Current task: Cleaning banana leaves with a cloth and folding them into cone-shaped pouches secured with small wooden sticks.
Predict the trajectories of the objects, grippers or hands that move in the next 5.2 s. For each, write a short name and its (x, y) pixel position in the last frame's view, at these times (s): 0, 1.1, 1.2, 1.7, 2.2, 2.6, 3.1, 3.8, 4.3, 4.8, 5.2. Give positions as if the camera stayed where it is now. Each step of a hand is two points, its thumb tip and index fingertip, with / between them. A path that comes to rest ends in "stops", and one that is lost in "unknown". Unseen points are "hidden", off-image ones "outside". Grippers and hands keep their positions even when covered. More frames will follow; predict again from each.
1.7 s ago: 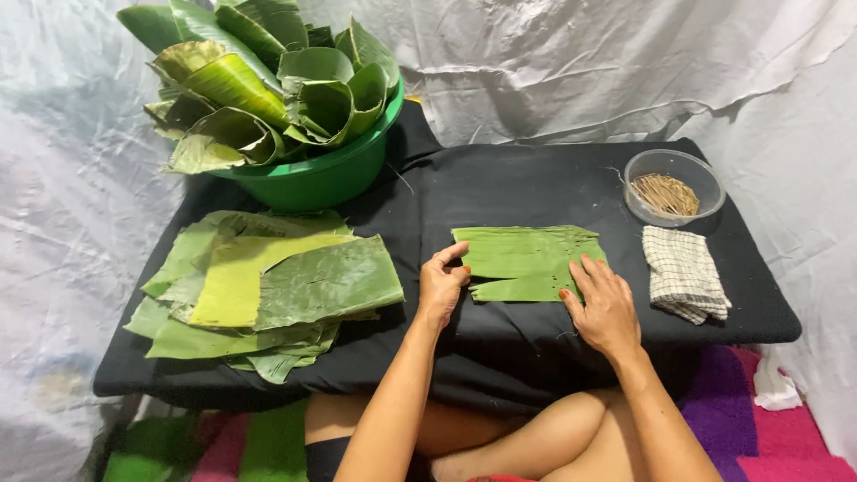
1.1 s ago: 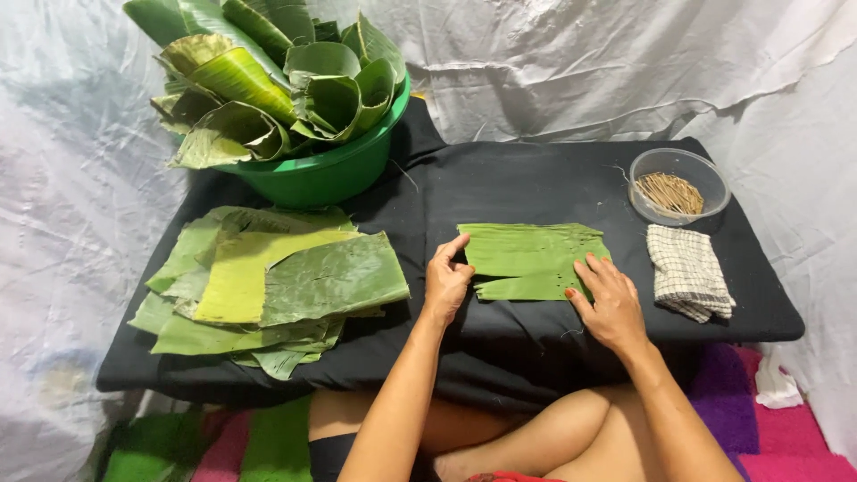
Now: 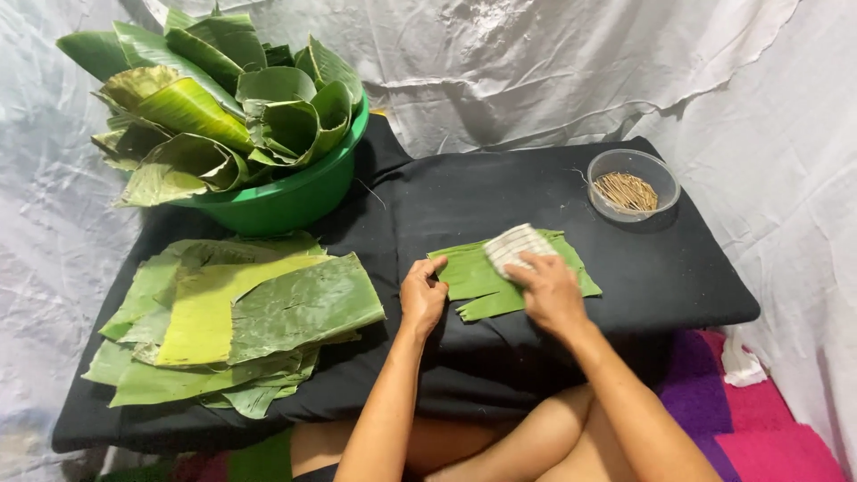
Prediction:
dark green banana leaf piece: (305, 307) (305, 307) (305, 307) (305, 307) (305, 307) (297, 306) (333, 296) (480, 256) (463, 262) stops
white checkered cloth: (522, 252) (549, 247) (548, 247) (544, 246) (550, 261) (550, 261) (550, 261) (554, 252) (579, 205) (498, 244) (468, 251)
left hand: (445, 288)/(447, 259) (444, 279)/(443, 250) (444, 279)/(443, 250) (441, 275)/(430, 244) (380, 269)/(362, 234) (230, 309)/(205, 283) (285, 312)/(265, 271) (436, 280)/(439, 257) (446, 281)/(450, 256) stops
right hand: (533, 288)/(505, 271) (560, 274)/(532, 259) (559, 274)/(532, 260) (547, 278)/(530, 256) (465, 282)/(449, 263) (392, 300)/(387, 277) (394, 301)/(376, 273) (549, 271)/(557, 237) (601, 237)/(594, 199) (506, 274)/(491, 263) (479, 277)/(462, 270)

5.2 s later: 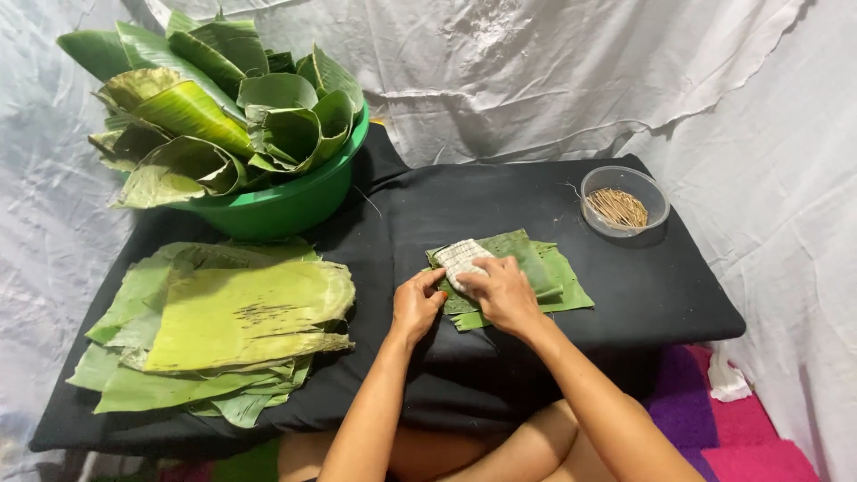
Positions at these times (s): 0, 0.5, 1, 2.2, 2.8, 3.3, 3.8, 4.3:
light green split banana leaf: (565, 285) (565, 285) (565, 285) (565, 285) (565, 285) (565, 285) (565, 285) (531, 285)
dark green banana leaf piece: (516, 257) (516, 257) (493, 275) (509, 280) (499, 285) (499, 285) (504, 285) (532, 243)
white checkered cloth: (466, 264) (572, 240) (596, 259) (597, 258) (523, 243) (598, 256) (628, 273) (628, 273)
left hand: (445, 298)/(447, 271) (440, 295)/(442, 266) (440, 297)/(419, 261) (452, 294)/(454, 266) (449, 295)/(460, 278) (447, 289)/(453, 274) (445, 287)/(453, 281) (447, 275)/(436, 250)
right hand: (476, 290)/(459, 282) (583, 262)/(568, 252) (566, 261)/(574, 256) (581, 263)/(564, 265) (533, 267)/(521, 255) (598, 268)/(586, 262) (532, 258)/(552, 228) (596, 226)/(603, 223)

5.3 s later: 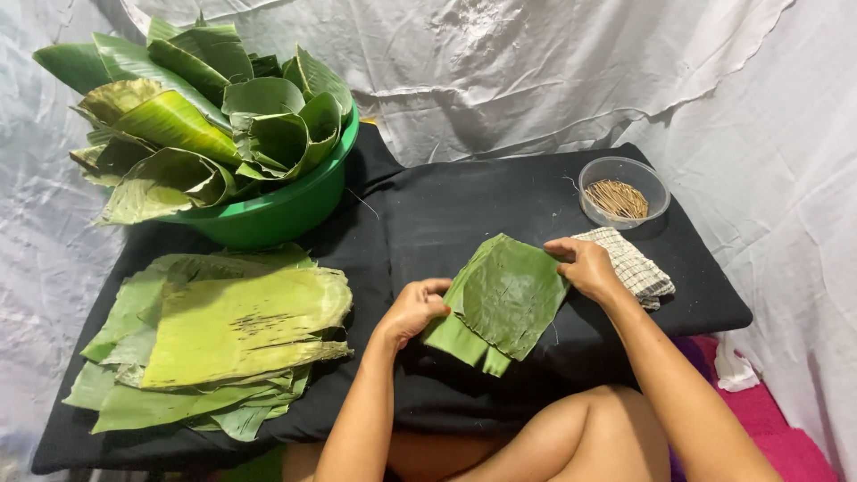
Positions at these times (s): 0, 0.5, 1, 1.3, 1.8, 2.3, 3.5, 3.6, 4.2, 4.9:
light green split banana leaf: (469, 335) (481, 359) (483, 361) (470, 351) (476, 358) (472, 354) (481, 334) (481, 330) (490, 319) (511, 266)
dark green banana leaf piece: (513, 295) (512, 286) (509, 285) (499, 278) (496, 274) (490, 265) (482, 294) (483, 291) (484, 285) (466, 280)
left hand: (447, 311)/(452, 288) (458, 319)/(458, 304) (476, 283)/(455, 282) (460, 282)/(462, 274) (463, 278)/(462, 270) (458, 267)/(465, 250) (460, 278)/(471, 244) (462, 286)/(471, 252) (454, 281)/(461, 248) (456, 267)/(459, 246)
right hand: (559, 274)/(544, 248) (549, 251)/(540, 232) (538, 242)/(533, 224) (534, 244)/(539, 219) (532, 230)/(538, 209) (516, 251)/(521, 236) (495, 260)/(496, 253) (499, 258)/(501, 249) (519, 275)/(521, 259) (544, 262)/(554, 244)

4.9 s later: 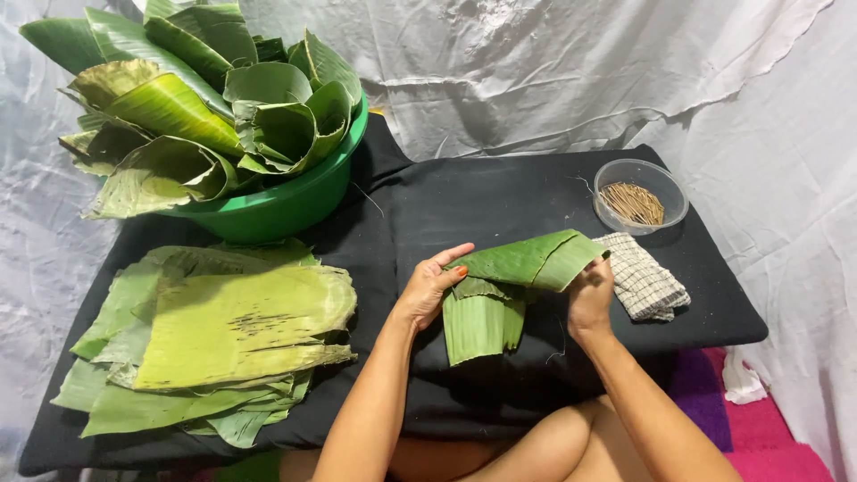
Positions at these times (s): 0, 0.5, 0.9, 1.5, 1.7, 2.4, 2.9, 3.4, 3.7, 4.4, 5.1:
light green split banana leaf: (520, 268) (530, 286) (516, 307) (513, 304) (517, 304) (506, 271) (481, 261) (483, 266) (476, 261) (480, 269) (470, 257)
left hand: (465, 270)/(469, 247) (468, 279)/(477, 258) (470, 279)/(477, 268) (473, 289)/(477, 265) (477, 300)/(484, 280) (482, 296)/(487, 264) (485, 293)/(465, 237) (479, 269)/(465, 253) (477, 267)/(457, 256) (481, 268)/(466, 258) (489, 282)/(470, 249)
right hand: (556, 266)/(567, 247) (531, 279)/(531, 262) (521, 288)/(517, 273) (531, 297)/(517, 285) (539, 290)/(515, 282) (536, 245)/(540, 204) (493, 269)/(504, 243) (498, 264)/(511, 256) (474, 301)/(490, 256) (492, 297)/(496, 257) (488, 296)/(493, 263)

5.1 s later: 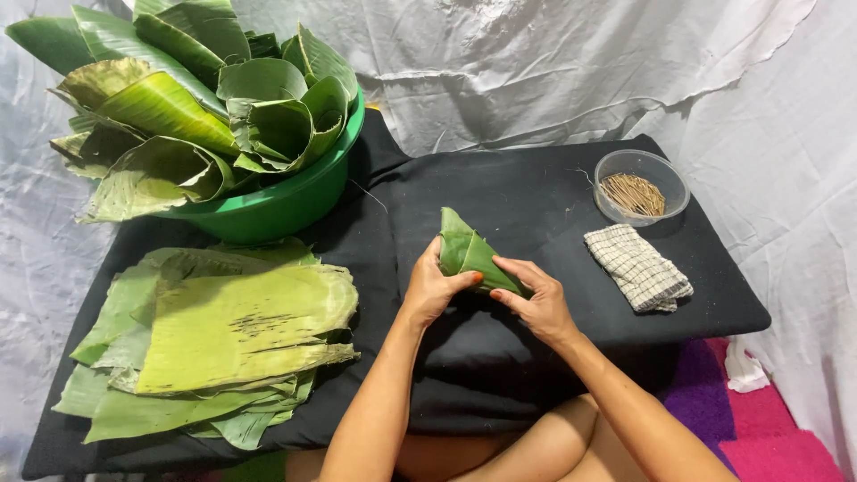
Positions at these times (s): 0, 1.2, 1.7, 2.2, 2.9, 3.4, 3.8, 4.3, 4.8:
light green split banana leaf: (471, 254) (492, 248) (571, 186) (586, 175) (583, 174) (582, 173) (582, 173) (582, 171) (575, 165)
small wooden stick: hidden hidden hidden hidden hidden hidden hidden (654, 151) (589, 183)
left hand: (491, 279)/(471, 246) (500, 255)/(496, 254) (567, 193)/(570, 192) (581, 172)/(579, 173) (572, 180)/(567, 175) (574, 180)/(568, 173) (574, 180)/(568, 173) (579, 178)/(575, 171) (584, 184)/(581, 177)
right hand: (489, 293)/(494, 260) (529, 264)/(528, 249) (623, 201)/(627, 190) (654, 173)/(646, 170) (619, 192)/(621, 194) (629, 185)/(626, 186) (625, 188)/(622, 192) (658, 155)/(654, 145) (596, 189)/(595, 185)

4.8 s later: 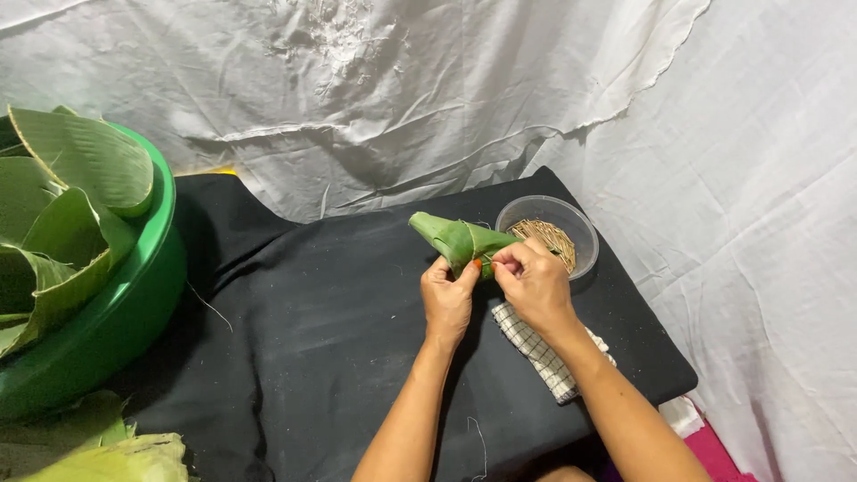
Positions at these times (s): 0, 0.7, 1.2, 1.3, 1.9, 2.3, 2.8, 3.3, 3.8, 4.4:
light green split banana leaf: (469, 242) (475, 253) (479, 251) (480, 250) (497, 251) (507, 262) (493, 276) (485, 280) (498, 271) (489, 251)
small wooden stick: (487, 262) (485, 276) (486, 274) (485, 273) (488, 251) (495, 278) (495, 286) (496, 293) (491, 302) (480, 281)
left hand: (481, 266)/(477, 256) (468, 264)/(462, 256) (478, 266)/(468, 256) (479, 266)/(468, 255) (495, 284)/(485, 260) (471, 287)/(487, 271) (495, 296)/(503, 278) (489, 282)/(493, 259) (494, 295)/(495, 256) (471, 274)/(445, 240)
right hand: (497, 269)/(494, 265) (492, 278)/(491, 272) (490, 269)/(493, 263) (490, 268)/(493, 262) (540, 250)/(537, 225) (544, 256)/(543, 235) (508, 260)/(496, 240) (512, 268)/(487, 269) (488, 283)/(504, 241) (558, 243)/(554, 230)

